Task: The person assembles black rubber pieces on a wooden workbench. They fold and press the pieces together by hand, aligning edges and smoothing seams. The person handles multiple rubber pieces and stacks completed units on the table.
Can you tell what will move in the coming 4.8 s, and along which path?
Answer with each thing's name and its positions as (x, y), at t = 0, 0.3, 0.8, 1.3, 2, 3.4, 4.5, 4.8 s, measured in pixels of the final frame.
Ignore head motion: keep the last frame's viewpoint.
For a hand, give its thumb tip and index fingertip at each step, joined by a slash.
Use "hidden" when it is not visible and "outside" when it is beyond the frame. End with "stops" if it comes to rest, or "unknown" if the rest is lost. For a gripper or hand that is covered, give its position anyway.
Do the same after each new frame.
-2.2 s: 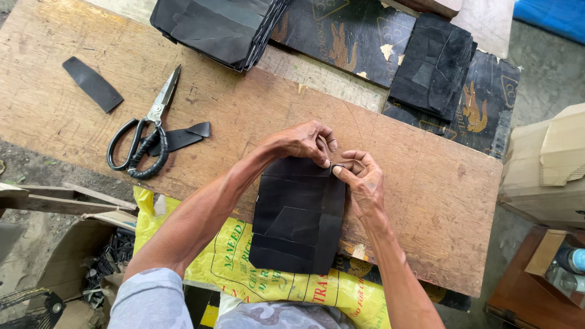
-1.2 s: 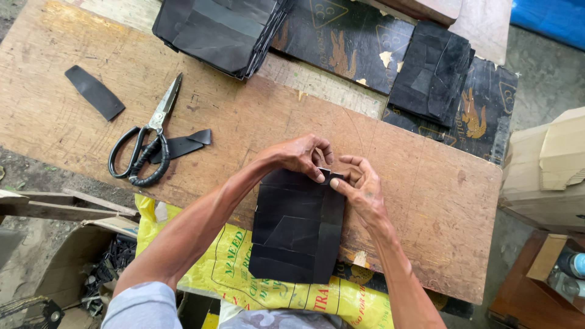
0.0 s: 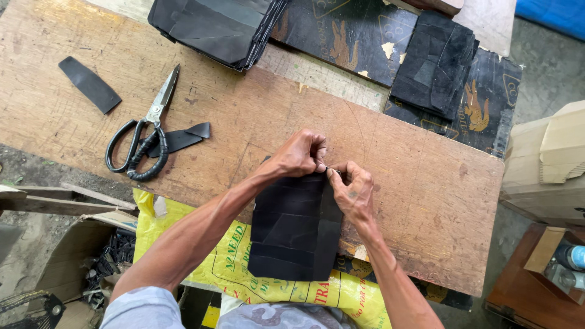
black patchwork rubber panel: (296, 225) (302, 223) (297, 220) (297, 179) (286, 168) (291, 175) (301, 176) (301, 175)
small triangular black rubber scrap: (200, 130) (200, 130) (200, 130) (200, 130) (200, 130) hidden hidden (320, 130)
left hand: (323, 166)/(317, 157) (319, 166)/(324, 154) (306, 182)/(317, 161) (303, 132)/(308, 114) (297, 186)/(302, 167) (216, 127)/(212, 117) (329, 129)/(318, 137) (330, 125)/(321, 131)
right hand: (330, 171)/(331, 172) (337, 169)/(329, 166) (330, 176)/(323, 175) (322, 163)/(321, 153) (319, 154)/(324, 132) (332, 158)/(333, 146) (336, 158)/(338, 144) (336, 158)/(338, 148)

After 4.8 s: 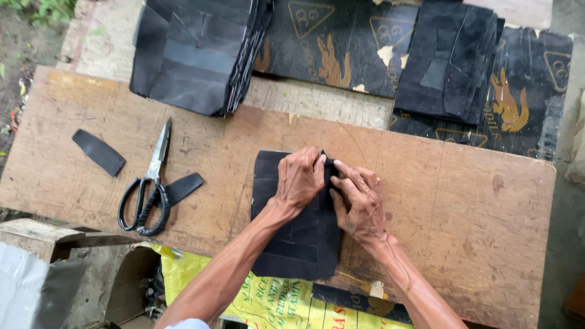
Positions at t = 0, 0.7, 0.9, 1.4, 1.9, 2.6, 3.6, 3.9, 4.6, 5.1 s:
black patchwork rubber panel: (296, 218) (295, 214) (295, 216) (293, 217) (293, 217) (289, 212) (297, 230) (322, 203) stops
left hand: (324, 157)/(314, 164) (324, 157)/(315, 160) (326, 146)/(318, 152) (322, 172)/(312, 181) (316, 165)/(306, 176) (318, 210)/(305, 217) (275, 258)/(265, 264) (278, 251)/(273, 238) (295, 200)/(286, 210) (291, 224)/(283, 235)
right hand: (335, 193)/(336, 181) (334, 187)/(336, 176) (333, 190)/(334, 178) (333, 190)/(334, 180) (337, 187)/(334, 179) (335, 187)/(332, 180) (332, 216)/(327, 192) (326, 173)/(318, 159) (305, 193)/(304, 189) (303, 192)/(304, 190)

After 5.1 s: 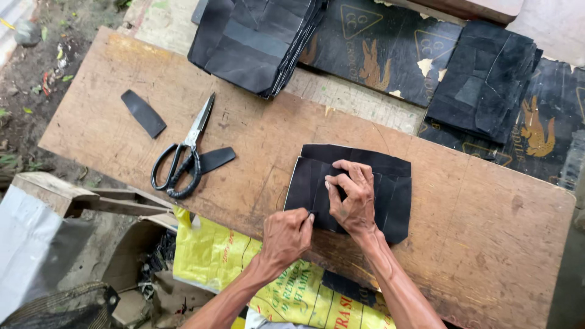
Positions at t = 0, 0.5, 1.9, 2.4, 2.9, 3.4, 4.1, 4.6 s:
left hand: (313, 212)/(304, 222) (312, 198)/(303, 207) (314, 194)/(303, 202) (293, 213)/(288, 221) (326, 183)/(317, 189) (334, 173)/(325, 181) (331, 192)/(323, 196) (329, 165)/(320, 172)
right hand: (330, 183)/(331, 181) (328, 180)/(331, 178) (329, 187)/(329, 178) (294, 279)/(285, 273) (347, 196)/(346, 192) (351, 196)/(350, 190) (350, 197)/(349, 192) (348, 201)/(347, 195)

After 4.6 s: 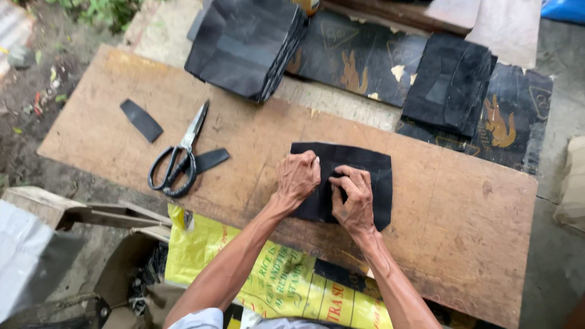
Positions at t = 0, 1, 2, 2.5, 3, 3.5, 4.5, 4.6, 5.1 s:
black patchwork rubber panel: (338, 185) (340, 186) (333, 186) (334, 191) (331, 185) (338, 185) (336, 184) (331, 185) (339, 208)
left hand: (317, 161)/(309, 169) (312, 170)/(301, 178) (309, 159)/(300, 166) (299, 204)/(292, 203) (298, 157)/(291, 166) (292, 215)/(286, 213) (304, 175)/(299, 163) (305, 178)/(304, 162) (317, 193)/(321, 176)
right hand: (335, 189)/(333, 183) (323, 172)/(323, 151) (317, 179)/(316, 157) (318, 179)/(318, 154) (311, 188)/(308, 174) (312, 179)/(314, 155) (311, 189)/(328, 152) (313, 187)/(332, 139) (335, 197)/(325, 161)

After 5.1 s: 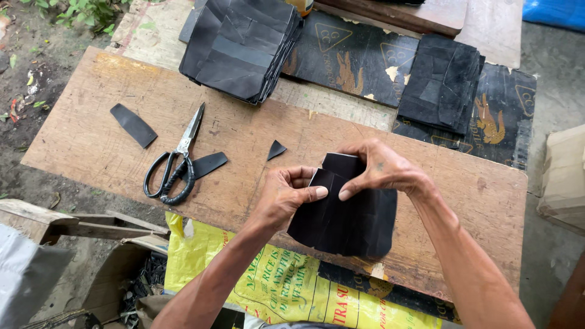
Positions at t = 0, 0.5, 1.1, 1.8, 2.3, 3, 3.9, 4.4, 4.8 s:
black patchwork rubber panel: (345, 207) (343, 216) (351, 218) (339, 223) (343, 218) (344, 213) (341, 211) stops
left hand: (324, 193)/(326, 177) (325, 193)/(326, 183) (326, 199)/(327, 186) (324, 197)/(326, 183) (324, 208)/(320, 182) (321, 193)/(319, 179) (322, 181)/(319, 167) stops
right hand: (341, 197)/(329, 162) (338, 204)/(322, 166) (336, 205)/(321, 164) (339, 205)/(327, 164) (335, 204)/(324, 162) (335, 197)/(326, 156) (333, 192)/(329, 151) (331, 190)/(327, 151) (329, 194)/(322, 150)

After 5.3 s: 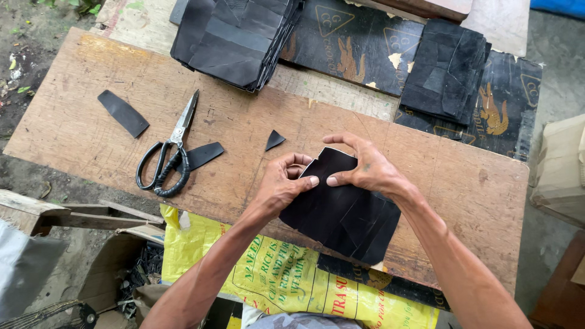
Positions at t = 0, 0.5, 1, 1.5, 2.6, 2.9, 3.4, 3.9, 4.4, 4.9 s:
black patchwork rubber panel: (341, 207) (340, 208) (340, 206) (339, 207) (329, 190) (332, 189) (335, 188) (329, 189) (329, 190) (324, 188)
left hand: (317, 182)/(313, 164) (314, 181)/(313, 164) (315, 176)/(312, 164) (316, 177)/(312, 165) (283, 181)/(274, 190) (287, 180)/(276, 188) (286, 177)/(280, 185) (279, 176)/(271, 184) (279, 176)/(271, 185) (276, 166)/(266, 178)
right hand: (328, 187)/(323, 141) (328, 187)/(322, 144) (327, 185)/(324, 142) (327, 187)/(321, 145) (307, 196)/(299, 178) (307, 198)/(298, 176) (302, 200)/(294, 177) (293, 196)/(288, 179) (291, 192)/(287, 176) (365, 215)/(371, 189)

